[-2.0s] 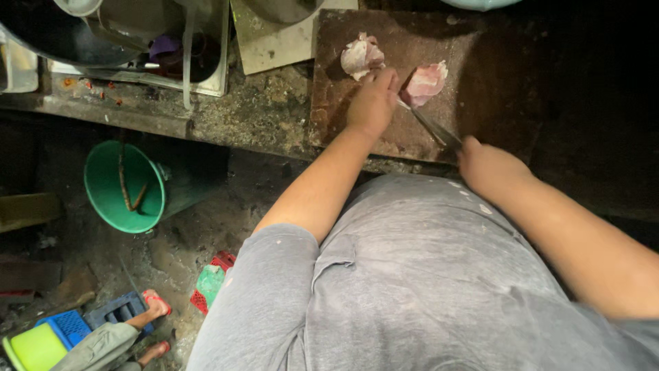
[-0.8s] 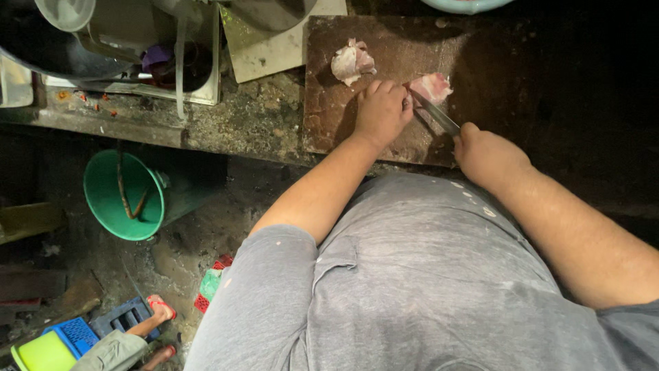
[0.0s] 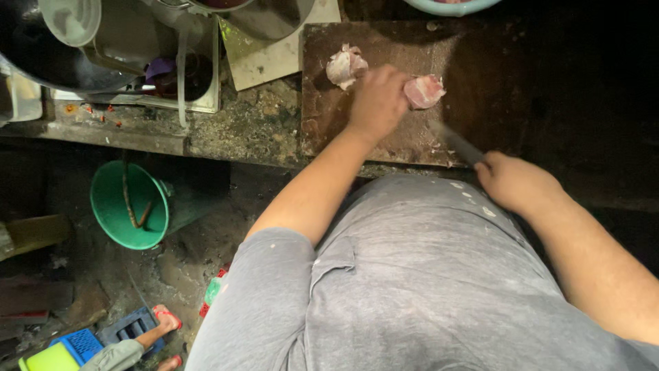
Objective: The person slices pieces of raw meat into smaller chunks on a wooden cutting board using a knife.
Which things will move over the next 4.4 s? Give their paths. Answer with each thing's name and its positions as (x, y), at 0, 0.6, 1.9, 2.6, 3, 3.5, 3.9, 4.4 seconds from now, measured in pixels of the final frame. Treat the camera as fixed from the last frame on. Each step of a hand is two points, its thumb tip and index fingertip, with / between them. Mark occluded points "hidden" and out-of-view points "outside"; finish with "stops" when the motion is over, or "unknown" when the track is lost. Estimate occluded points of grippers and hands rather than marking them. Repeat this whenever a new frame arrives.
knife with blue handle: (466, 151) (463, 125) (434, 110) (445, 137) (475, 140) (479, 132) (477, 133) (466, 124)
pink piece of raw meat: (423, 92) (418, 94) (416, 78) (413, 85) (422, 86) (416, 95) (402, 84) (408, 99)
left hand: (402, 98)/(402, 73) (407, 104)/(412, 78) (399, 101)/(399, 91) (386, 90)/(385, 76) (416, 87)/(426, 57) (418, 102)/(415, 92) (401, 69)/(398, 58) (399, 88)/(401, 76)
right hand: (479, 164)/(489, 168) (475, 146)/(486, 152) (451, 132)/(462, 137) (464, 153)/(475, 157) (486, 158)/(496, 162) (491, 154)/(501, 154) (486, 153)/(497, 155) (476, 144)/(488, 143)

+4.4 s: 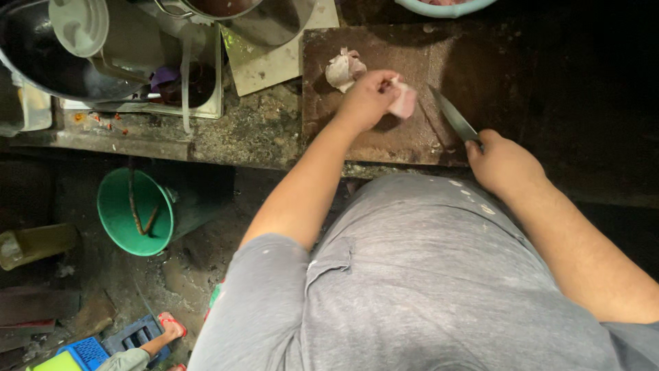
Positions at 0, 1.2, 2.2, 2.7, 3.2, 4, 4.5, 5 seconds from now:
knife with blue handle: (459, 124) (462, 124) (455, 121) (437, 126) (415, 107) (417, 109) (431, 117) (469, 129)
pink piece of raw meat: (402, 100) (403, 92) (413, 98) (417, 98) (418, 97) (425, 105) (422, 91) (422, 93)
right hand: (469, 143)/(481, 143) (472, 145)/(487, 137) (465, 142)/(478, 140) (452, 150)/(466, 155) (434, 132)/(441, 133) (435, 131)/(446, 134) (443, 137)/(452, 139) (480, 157)/(492, 161)

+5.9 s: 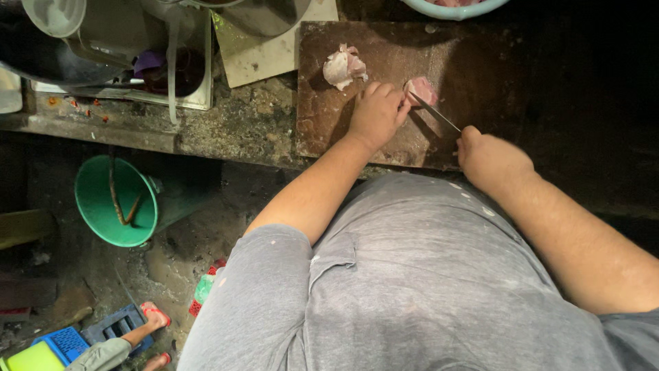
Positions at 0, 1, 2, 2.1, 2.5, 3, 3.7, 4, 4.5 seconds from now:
knife with blue handle: (443, 118) (440, 137) (467, 146) (468, 146) (475, 146) (436, 117) (413, 111) (402, 99) (441, 141)
pink piece of raw meat: (420, 92) (424, 92) (424, 92) (424, 92) (416, 102) (409, 95) stops
right hand: (460, 144)/(472, 149) (453, 157)/(463, 160) (482, 169)/(492, 168) (484, 168)/(494, 166) (487, 167)/(498, 162) (453, 138)/(463, 143) (430, 129)/(439, 133) (431, 127)/(432, 128) (459, 156)/(469, 162)

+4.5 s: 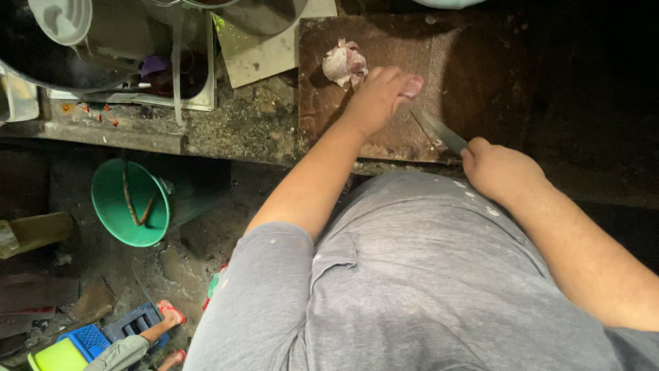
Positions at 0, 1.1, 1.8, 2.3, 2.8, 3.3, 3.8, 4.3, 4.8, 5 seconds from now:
knife with blue handle: (447, 136) (421, 106) (460, 122) (445, 112) (440, 111) (411, 79) (451, 143) (457, 116) (443, 112) (433, 104)
left hand: (399, 97)/(408, 76) (411, 103)/(402, 103) (422, 99)/(417, 77) (411, 97)/(406, 92) (408, 96)/(404, 92) (409, 95)/(404, 92) (400, 93)/(406, 81) (415, 103)/(417, 80) (411, 99)/(410, 91) (411, 99)/(410, 93)
right hand: (466, 151)/(476, 157) (438, 123)/(446, 127) (475, 146)/(487, 155) (461, 136)/(474, 142) (458, 134)/(468, 141) (428, 105)/(435, 106) (469, 160)/(480, 165) (472, 140)/(484, 148) (459, 136)/(470, 142) (444, 120)/(454, 126)

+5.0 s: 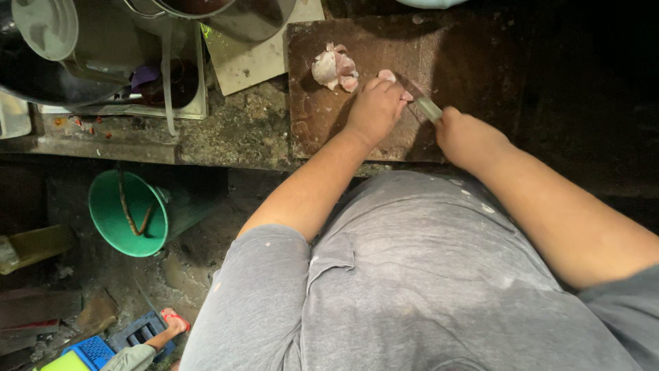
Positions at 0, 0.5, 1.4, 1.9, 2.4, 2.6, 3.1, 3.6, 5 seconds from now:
knife with blue handle: (426, 107) (429, 117) (443, 116) (431, 105) (453, 137) (462, 146) (478, 139) (485, 125) (476, 127)
pink piece of raw meat: (409, 94) (414, 90) (412, 98) (414, 95) (419, 94) (421, 91) (421, 91) (424, 87) hidden
left hand: (405, 103)/(403, 97) (402, 97)/(398, 90) (415, 102)/(405, 97) (416, 99)/(407, 96) (407, 96)/(407, 88) (401, 84)/(407, 72) (361, 100)/(362, 67) (423, 98)/(419, 60) unknown
right hand: (438, 123)/(448, 129) (450, 135)/(457, 139) (458, 138)/(470, 147) (441, 124)/(451, 130) (465, 155)/(478, 162) (475, 162)/(486, 166) (492, 161)/(504, 163) (491, 151)/(504, 144) (485, 153)/(497, 138)

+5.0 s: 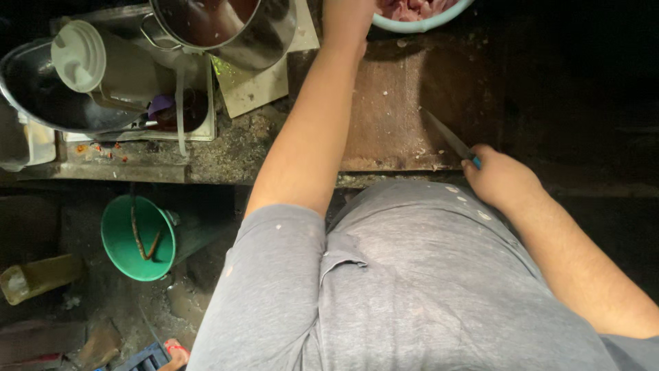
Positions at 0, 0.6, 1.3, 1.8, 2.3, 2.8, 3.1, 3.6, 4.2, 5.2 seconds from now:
knife with blue handle: (455, 141) (445, 134) (451, 138) (446, 147) (437, 141) (417, 119) (401, 129) (396, 122) stops
pale fatty piece of raw meat: (322, 92) (322, 92) (382, 123) (372, 112) (368, 116) (378, 104) (379, 107) (382, 107) (382, 110) (383, 114)
right hand: (465, 164)/(477, 151) (457, 158)/(464, 141) (464, 160)/(471, 144) (455, 167)/(463, 153) (452, 154)/(455, 144) (434, 140)/(446, 152) (415, 139)/(432, 150) stops

